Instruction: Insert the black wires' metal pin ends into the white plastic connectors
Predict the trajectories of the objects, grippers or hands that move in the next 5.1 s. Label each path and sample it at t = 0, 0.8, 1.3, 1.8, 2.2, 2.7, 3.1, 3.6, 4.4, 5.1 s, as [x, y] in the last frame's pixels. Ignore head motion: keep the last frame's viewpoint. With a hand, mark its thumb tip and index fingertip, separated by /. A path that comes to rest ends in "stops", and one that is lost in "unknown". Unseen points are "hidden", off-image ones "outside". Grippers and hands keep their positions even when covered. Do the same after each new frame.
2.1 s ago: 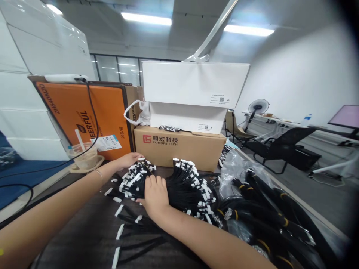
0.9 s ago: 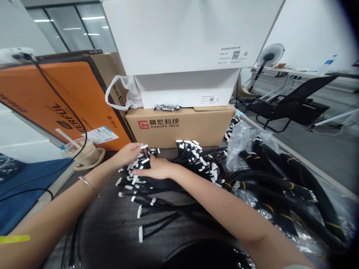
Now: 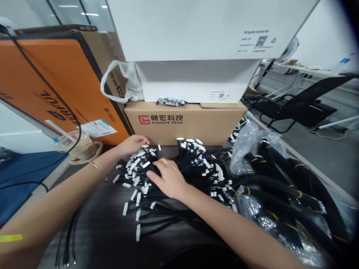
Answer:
left hand: [150, 143]/[150, 144] [139, 145]/[137, 147] [140, 155]/[136, 160] [143, 155]/[142, 154] [141, 148]/[139, 149] [144, 144]/[142, 144] [132, 151]/[132, 149] [139, 152]/[140, 152] [138, 151]/[139, 149] [142, 145]/[136, 152]
right hand: [147, 173]/[152, 164] [134, 177]/[145, 155] [133, 179]/[142, 157] [134, 181]/[142, 157] [134, 180]/[142, 158] [135, 180]/[143, 158] [135, 182]/[142, 159] [135, 185]/[141, 161] [145, 158]/[148, 156] [143, 164]/[145, 158]

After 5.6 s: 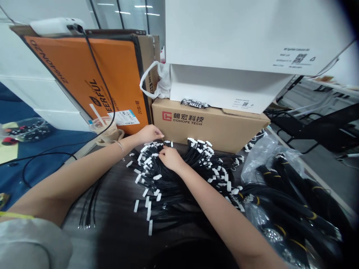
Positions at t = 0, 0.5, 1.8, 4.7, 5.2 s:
left hand: [163, 137]/[163, 135] [163, 139]/[163, 136] [152, 142]/[152, 142] [132, 144]/[136, 145] [125, 156]/[129, 157]
right hand: [156, 154]/[157, 149] [151, 150]/[154, 145] [154, 144]/[154, 142] unknown

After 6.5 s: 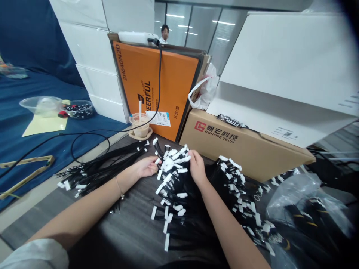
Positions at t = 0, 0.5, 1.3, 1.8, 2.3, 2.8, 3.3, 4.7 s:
pile of black cables with white connectors: [203, 185] [196, 183] [204, 177] [211, 177] [206, 176] [203, 179] [207, 178] [211, 191]
right hand: [187, 152]/[187, 148] [165, 223]/[161, 190] [180, 169]/[176, 157] [184, 166]/[187, 153] [162, 166]/[164, 161] [164, 164]/[165, 159] [166, 164]/[165, 155] [236, 240]/[236, 246]

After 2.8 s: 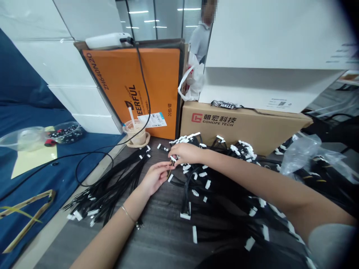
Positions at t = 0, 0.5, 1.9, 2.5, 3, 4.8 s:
pile of black cables with white connectors: [213, 168] [217, 167] [222, 177] [223, 177] [213, 162] [211, 165]
left hand: [169, 164]/[172, 163] [166, 167]/[167, 167] [191, 224]/[189, 213] [206, 213]/[206, 191] [192, 179]/[193, 172] [229, 263]/[251, 253]
right hand: [171, 165]/[170, 159] [173, 164]/[170, 156] [260, 217]/[261, 223] [249, 225]/[244, 210] [226, 189]/[224, 181] [330, 147]/[329, 147]

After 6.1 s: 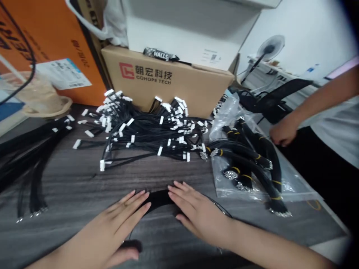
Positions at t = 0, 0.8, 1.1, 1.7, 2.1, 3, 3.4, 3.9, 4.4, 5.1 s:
bundle of black wires with metal pins: [160, 199] [170, 198] [167, 200] stops
black cable with white connectors: hidden [153, 157] [160, 156] [171, 169] [169, 166] [170, 168] [171, 167] [180, 167] stops
single black wire with metal pins: hidden hidden hidden hidden hidden hidden [156, 187] [185, 170] stops
left hand: [135, 253]/[152, 208] [111, 167]/[105, 164] [112, 165]/[111, 166] [143, 169]/[141, 172] [150, 172]/[153, 163] [145, 164]/[145, 155] [145, 167]/[146, 161] [147, 174]/[147, 169] [149, 174]/[149, 170] [149, 176]/[149, 173]
right hand: [179, 216]/[168, 195] [192, 203]/[181, 193] [169, 171]/[162, 159] [200, 164]/[199, 156] unknown

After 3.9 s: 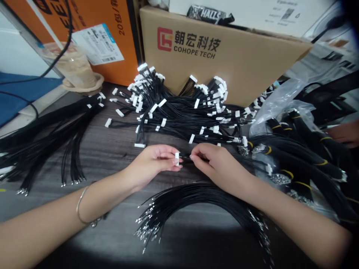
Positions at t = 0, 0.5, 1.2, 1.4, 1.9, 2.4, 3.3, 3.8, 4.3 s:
black cable with white connectors: [224, 158] [223, 155] [221, 157] [221, 158] [221, 158] [223, 158] [216, 156] [219, 155] [222, 157]
single black wire with metal pins: [230, 163] [226, 160] [224, 162] [224, 163] [224, 164] [225, 164] [220, 163] [233, 162] [225, 163]
right hand: [194, 157]/[194, 163] [192, 158]/[193, 164] [188, 160]/[187, 165] [188, 161]/[188, 165] [188, 164]/[189, 168] [187, 163]/[187, 167] [213, 165]/[210, 163] [212, 158]/[211, 160] [192, 164]/[192, 168]

